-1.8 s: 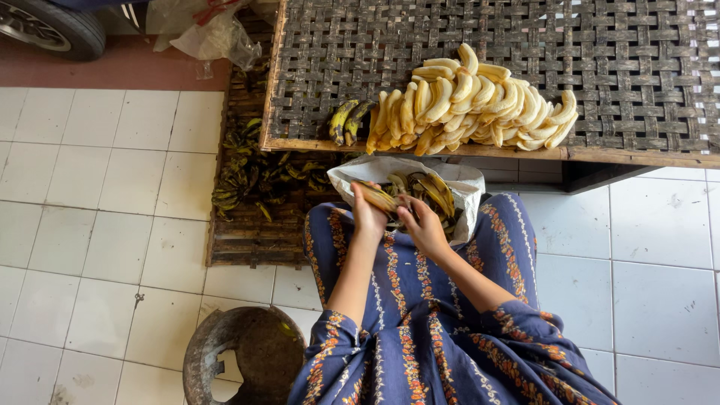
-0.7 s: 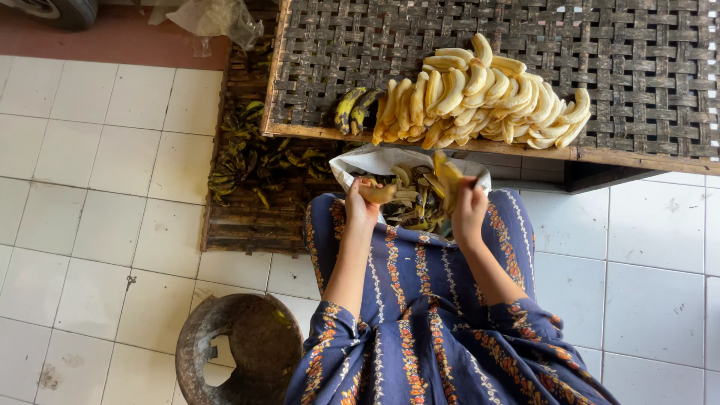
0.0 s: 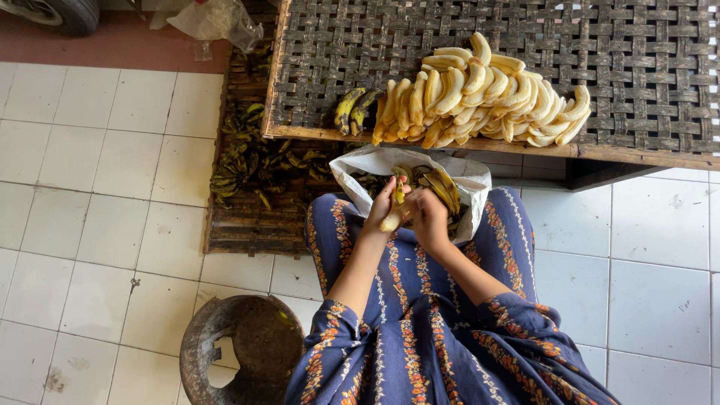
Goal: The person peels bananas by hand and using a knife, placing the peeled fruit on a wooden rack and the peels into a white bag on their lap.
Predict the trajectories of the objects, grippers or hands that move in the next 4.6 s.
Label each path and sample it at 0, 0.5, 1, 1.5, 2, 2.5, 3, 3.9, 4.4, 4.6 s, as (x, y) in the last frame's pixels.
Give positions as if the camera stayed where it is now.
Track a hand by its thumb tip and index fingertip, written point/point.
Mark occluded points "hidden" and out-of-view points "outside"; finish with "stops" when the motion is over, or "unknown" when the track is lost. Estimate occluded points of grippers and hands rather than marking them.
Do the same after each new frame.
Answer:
small knife with green handle: (413, 202) (399, 205) (384, 215) (397, 211) (419, 167) (466, 145) (462, 130) (432, 179) (414, 187) (419, 186)
yellowish-brown banana: (395, 209) (374, 199) (372, 205) (385, 212) (398, 204) (442, 126) (457, 88) stops
dark-blotched green banana: (362, 109) (362, 109) (362, 109) (362, 109) (362, 109) (362, 109) (366, 105) (357, 147) (403, 191) (408, 190)
left hand: (392, 179)/(402, 181) (354, 178)/(366, 174) (353, 190)/(363, 185) (371, 193)/(381, 190) (386, 185)/(398, 179) (392, 157)/(378, 145) (362, 130)/(354, 109) (364, 169)/(360, 149) (419, 196)/(412, 175) (417, 194)/(414, 176)
right hand: (414, 201)/(412, 203) (413, 214)/(400, 197) (395, 230)/(384, 205) (397, 225)/(389, 196) (422, 173)/(425, 158) (446, 141)/(449, 134) (464, 145)/(467, 111) (440, 191)/(442, 163) (422, 202)/(426, 168) (425, 197)/(433, 171)

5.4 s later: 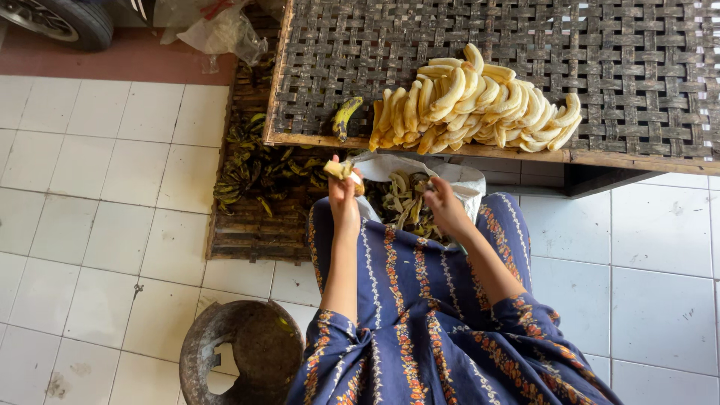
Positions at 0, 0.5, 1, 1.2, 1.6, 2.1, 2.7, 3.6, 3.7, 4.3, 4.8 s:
small knife with green handle: (429, 183) (401, 204) (428, 195) (437, 191) (422, 195) (384, 221) (385, 220) (419, 175) (404, 189) (482, 115) (435, 174)
dark-blotched green banana: (343, 174) (391, 195) (400, 202) (396, 209) (374, 209) (369, 208) (374, 212) (390, 213) (386, 212) (487, 95) (478, 95)
left hand: (348, 179)/(339, 160) (378, 184)/(395, 173) (399, 202)/(384, 169) (399, 208)/(396, 168) (362, 178)/(377, 172) (351, 188)/(361, 187) (361, 195)/(368, 194) (381, 191)/(392, 187) (375, 191)/(382, 192) (367, 150)/(355, 137) (344, 135)/(331, 118)
right hand: (427, 194)/(433, 182) (403, 205)/(406, 208) (418, 194)/(413, 201) (429, 190)/(426, 200) (423, 207)/(431, 198) (392, 235)/(381, 214) (387, 231)/(382, 205) (419, 188)/(425, 165) (406, 214)/(405, 186) (475, 119)/(483, 105) (440, 184)/(442, 159)

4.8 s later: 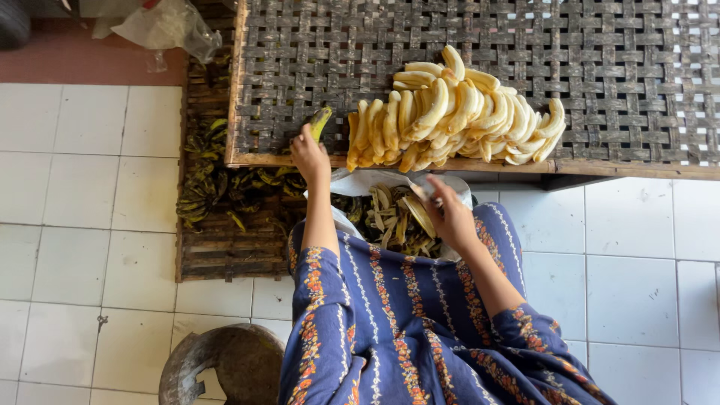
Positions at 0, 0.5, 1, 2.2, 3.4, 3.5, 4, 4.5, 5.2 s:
small knife with green handle: (423, 194) (410, 206) (404, 223) (387, 222) (444, 214) (455, 210) (375, 254) (364, 255) (375, 244)
yellow-green spotted banana: (318, 124) (353, 157) (392, 238) (361, 235) (383, 269) (378, 261) (353, 244) (352, 244) (364, 251)
left hand: (321, 146)/(305, 127) (357, 165)/(363, 161) (398, 226)/(385, 210) (337, 208)/(341, 193) (387, 233)/(395, 213) (382, 223)/(394, 213) (339, 209)/(344, 201) (331, 221)/(342, 213) (356, 221)/(362, 218)
right hand: (428, 203)/(430, 178) (417, 216)/(415, 196) (412, 238)/(406, 207) (394, 230)/(392, 208) (436, 209)/(428, 218) (447, 208)/(436, 216) (391, 262)/(376, 243) (380, 276)/(369, 248) (379, 258)/(369, 233)

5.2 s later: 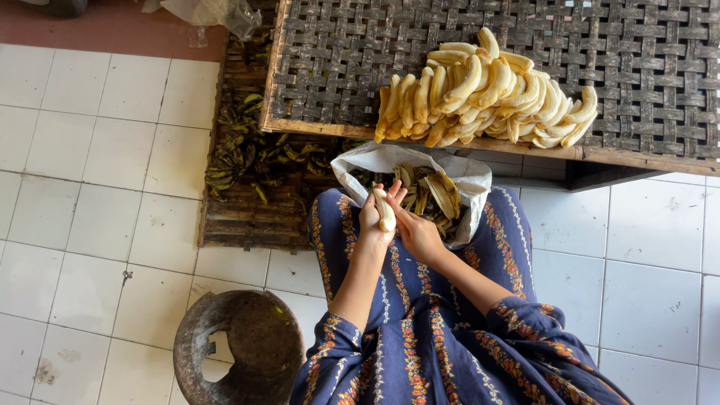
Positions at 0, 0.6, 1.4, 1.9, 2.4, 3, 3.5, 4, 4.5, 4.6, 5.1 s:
small knife with green handle: (394, 207) (429, 166) (406, 219) (441, 185) (485, 101) (472, 163) (470, 181) (484, 202) (526, 252) (530, 257) (515, 268)
yellow-green spotted banana: (384, 209) (405, 215) (394, 210) (424, 183) (478, 57) (474, 96) stops
left hand: (375, 190)/(382, 188) (394, 192)/(406, 187) (375, 187)/(390, 193) (394, 187)/(395, 185) (420, 190)/(418, 186) (419, 194)/(418, 193) (315, 183)/(308, 175) (287, 182)/(263, 169) (275, 117)/(263, 99) (271, 117)/(260, 100) (263, 131)/(255, 120)
right hand: (396, 222)/(389, 196) (429, 180)/(434, 157) (397, 236)/(401, 210) (421, 196)/(430, 191) (470, 110)/(495, 80) (466, 168)/(473, 154) (465, 183)/(470, 171) (481, 202)/(480, 187) (519, 239)/(520, 234) (522, 244)/(524, 239) (508, 252)/(508, 241)

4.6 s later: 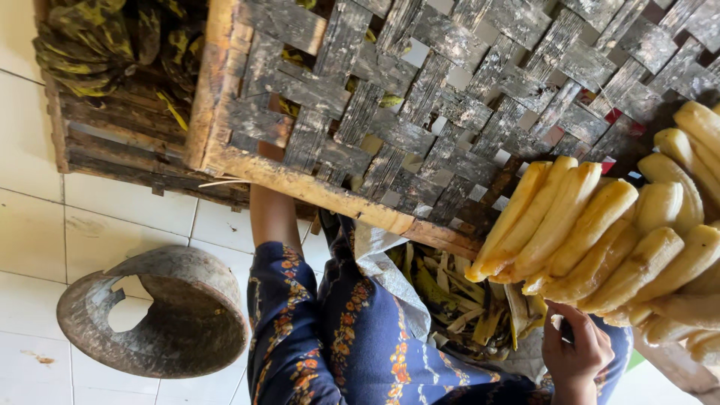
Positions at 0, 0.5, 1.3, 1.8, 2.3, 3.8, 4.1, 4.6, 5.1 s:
small knife with green handle: (561, 324) (544, 333) (465, 265) (471, 217) (481, 237) (465, 222) (479, 217) (431, 228) (431, 224)
dark green banana: hidden hidden (421, 259) (445, 242) (449, 229) (432, 222) (420, 223) (407, 218) (407, 215)
left hand: (305, 120)/(296, 101) (296, 135)/(291, 122) (416, 265)/(415, 274) (438, 263)/(440, 265) (455, 238)/(457, 219) (433, 225)/(430, 194) (418, 221)/(414, 195) (404, 201)/(395, 195) (395, 198)/(392, 192)
right hand: (554, 308)/(558, 304) (539, 314)/(541, 304) (474, 276)/(480, 239) (476, 221)/(468, 225) (493, 229)/(476, 235) (454, 218)/(447, 225) (472, 206)/(461, 219) (428, 237)/(432, 231) (445, 232)/(442, 217)

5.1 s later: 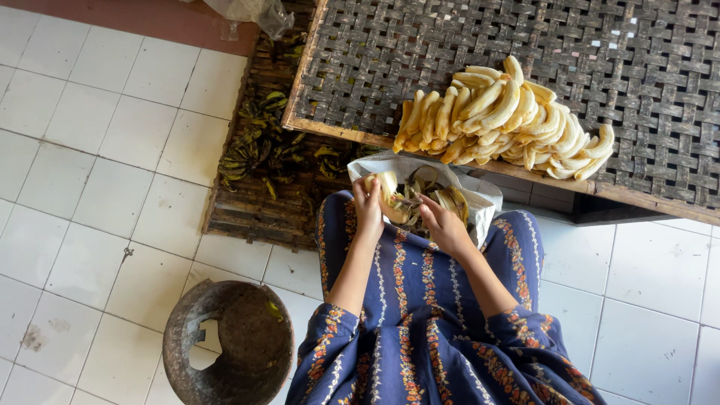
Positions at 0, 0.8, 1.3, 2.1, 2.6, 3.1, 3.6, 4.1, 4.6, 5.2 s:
small knife with green handle: (409, 201) (425, 237) (427, 209) (397, 215) (413, 200) (433, 200) (486, 130) (463, 244) (497, 290) (517, 286)
dark green banana: (388, 197) (397, 204) (379, 205) (386, 208) (405, 221) (411, 199) (489, 106) (607, 175) stops
left hand: (375, 180)/(373, 176) (389, 182)/(397, 183) (370, 178)/(379, 167) (369, 194)/(380, 189) (395, 195)/(412, 187) (396, 192)/(396, 186) (302, 195)/(293, 184) (339, 174)/(337, 167) (318, 177)/(312, 172) (318, 179)/(312, 172)
right hand: (423, 208)/(420, 194) (421, 215)/(411, 208) (425, 212)/(427, 194) (402, 231)/(399, 203) (413, 209)/(409, 185) (419, 207)/(422, 191) (479, 137)/(499, 108) (473, 247)/(465, 219) (495, 285)/(490, 255) (506, 273)/(503, 255)

